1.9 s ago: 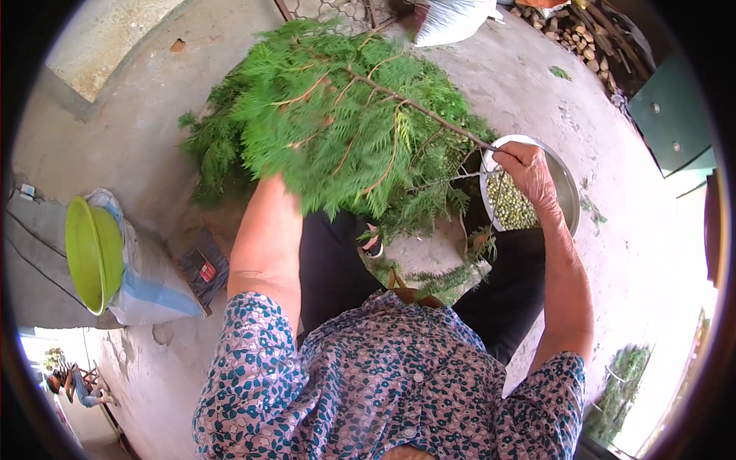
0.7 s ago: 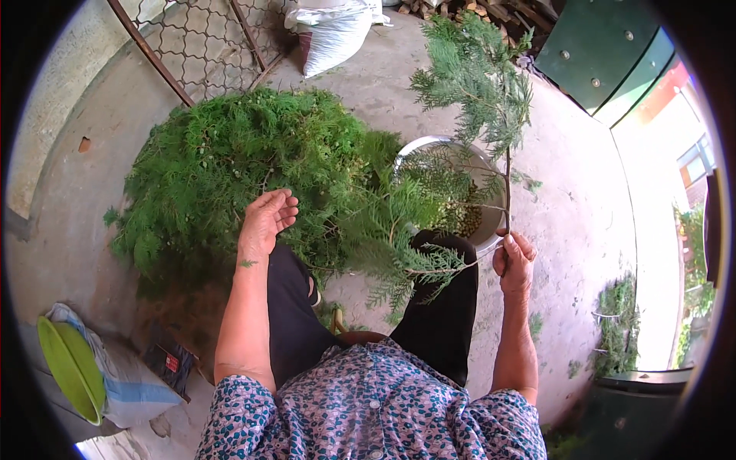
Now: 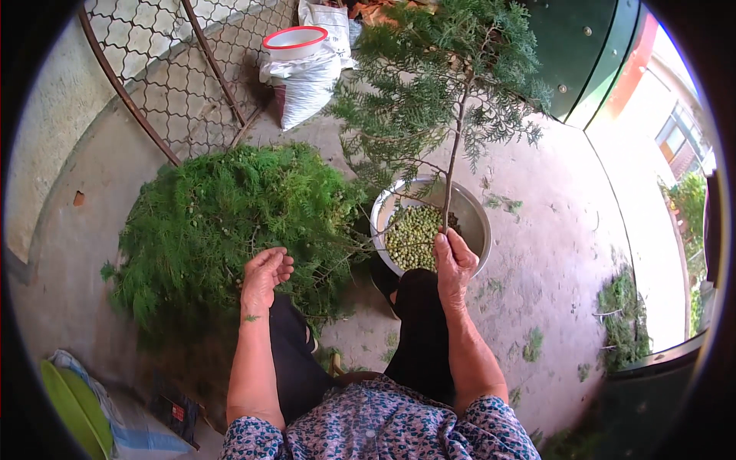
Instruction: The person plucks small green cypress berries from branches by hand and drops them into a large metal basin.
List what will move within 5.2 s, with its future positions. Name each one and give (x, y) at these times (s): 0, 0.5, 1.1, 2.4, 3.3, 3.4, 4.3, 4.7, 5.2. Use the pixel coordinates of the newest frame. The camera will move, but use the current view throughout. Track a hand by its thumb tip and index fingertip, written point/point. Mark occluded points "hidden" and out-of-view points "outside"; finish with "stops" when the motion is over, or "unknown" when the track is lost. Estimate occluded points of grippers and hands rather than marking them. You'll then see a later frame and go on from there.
sparse cypress branch with a long brown stem: (454, 115) (424, 102) (422, 120) (425, 141) (390, 155) (390, 155) (548, 221) (663, 287) (626, 303)
right hand: (441, 237)/(440, 231) (423, 243)/(429, 235) (426, 242)/(430, 233) (429, 231)/(432, 220) (438, 226)/(416, 228) (439, 226)/(417, 228) (519, 287)/(519, 286) (635, 310)/(641, 317) (515, 270)/(515, 266)

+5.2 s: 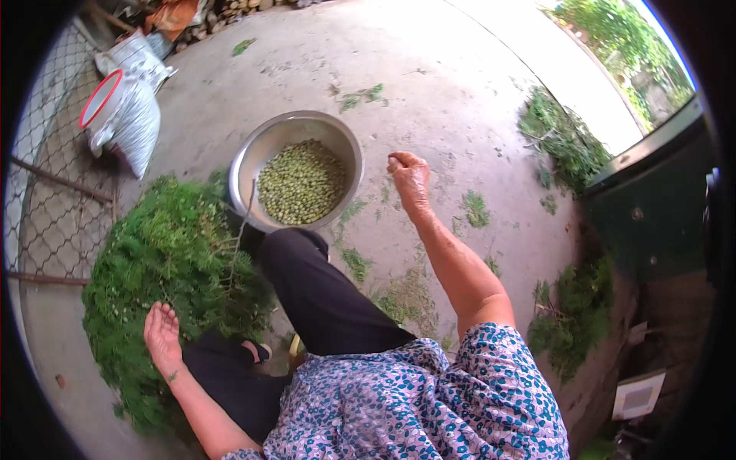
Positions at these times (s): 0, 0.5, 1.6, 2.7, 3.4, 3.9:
forked cypress branch with pale berries: (230, 284) (230, 284) (222, 302) (214, 317) stops
left hand: (156, 305)/(159, 298) (139, 290)/(141, 285) (142, 292)/(147, 286) (261, 301)/(247, 301) (254, 309)/(249, 306) (223, 305)/(217, 302)
right hand: (396, 159)/(394, 156) (238, 162)/(236, 162) (268, 222)/(269, 215) (235, 293)/(229, 288) (247, 265)/(243, 265) (246, 279)/(242, 276)

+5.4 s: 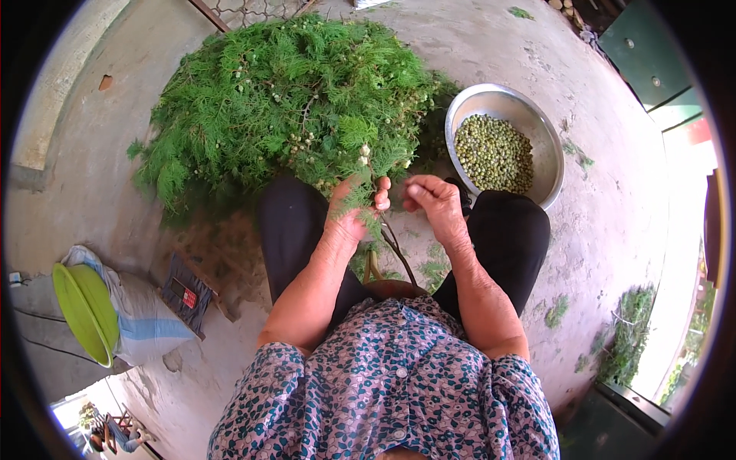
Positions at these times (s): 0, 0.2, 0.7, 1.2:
forked cypress branch with pale berries: (366, 182) (378, 185) (383, 190) (374, 192)
left hand: (364, 173)/(375, 176) (375, 177)/(387, 181) (402, 186)/(397, 186) (397, 186)/(394, 184)
right hand: (412, 191)/(406, 186) (419, 175)/(419, 169) (437, 169)/(432, 176) (423, 175)/(420, 177)

